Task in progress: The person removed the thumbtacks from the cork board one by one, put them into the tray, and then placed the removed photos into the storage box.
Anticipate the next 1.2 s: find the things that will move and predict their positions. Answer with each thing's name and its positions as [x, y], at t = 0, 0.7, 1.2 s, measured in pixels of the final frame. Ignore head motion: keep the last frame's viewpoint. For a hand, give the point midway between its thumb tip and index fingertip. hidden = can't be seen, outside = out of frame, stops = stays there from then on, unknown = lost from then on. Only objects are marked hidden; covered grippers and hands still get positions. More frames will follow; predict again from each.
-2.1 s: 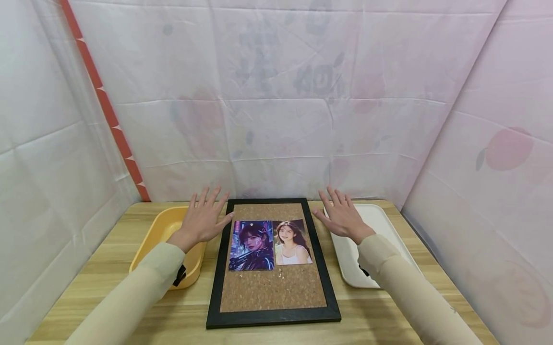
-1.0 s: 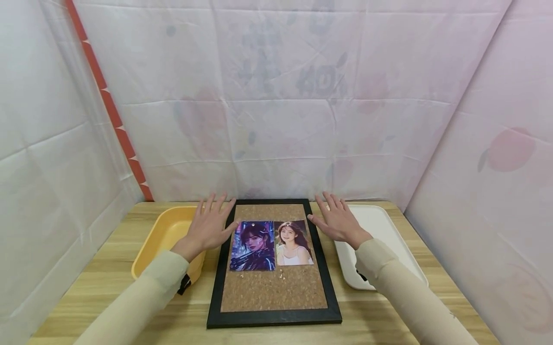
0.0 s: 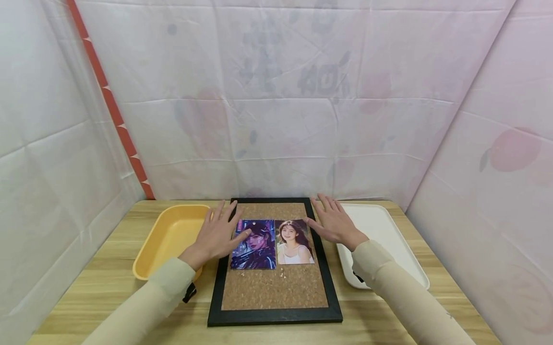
left hand: [250, 220] [253, 227] [256, 232]

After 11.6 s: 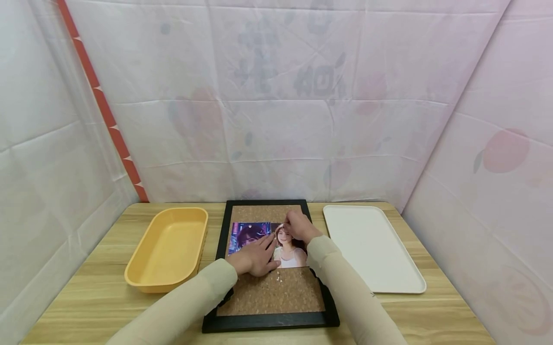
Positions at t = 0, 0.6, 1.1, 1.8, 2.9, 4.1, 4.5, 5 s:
small silver thumbtack: [285, 225] [285, 226] [286, 225] [285, 224] [287, 224] [293, 221] [296, 222] [299, 222]
right hand: [291, 230] [291, 230] [292, 229] [291, 227] [293, 226] [299, 225] [303, 225] [306, 224]

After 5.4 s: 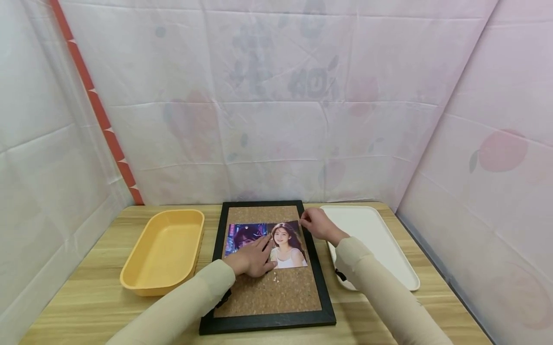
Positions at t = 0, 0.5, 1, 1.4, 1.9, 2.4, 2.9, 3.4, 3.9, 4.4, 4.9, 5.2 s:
small silver thumbtack: [300, 221] [307, 220] [311, 220] [315, 220] [323, 221] [329, 222] [335, 224] [340, 226] [344, 229] [347, 231] stops
right hand: [306, 223] [313, 222] [318, 222] [323, 223] [330, 224] [338, 225] [343, 227] [349, 229] [353, 232] [355, 233] stops

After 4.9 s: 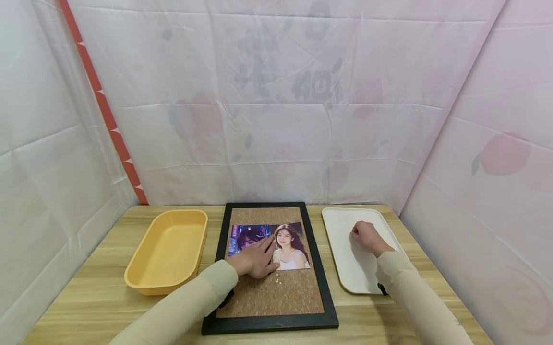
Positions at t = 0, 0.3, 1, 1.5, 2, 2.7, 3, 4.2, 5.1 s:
right hand: [360, 237] [361, 238] [362, 239] [363, 241] [362, 240] [345, 232] [337, 230] [316, 227] [307, 232]

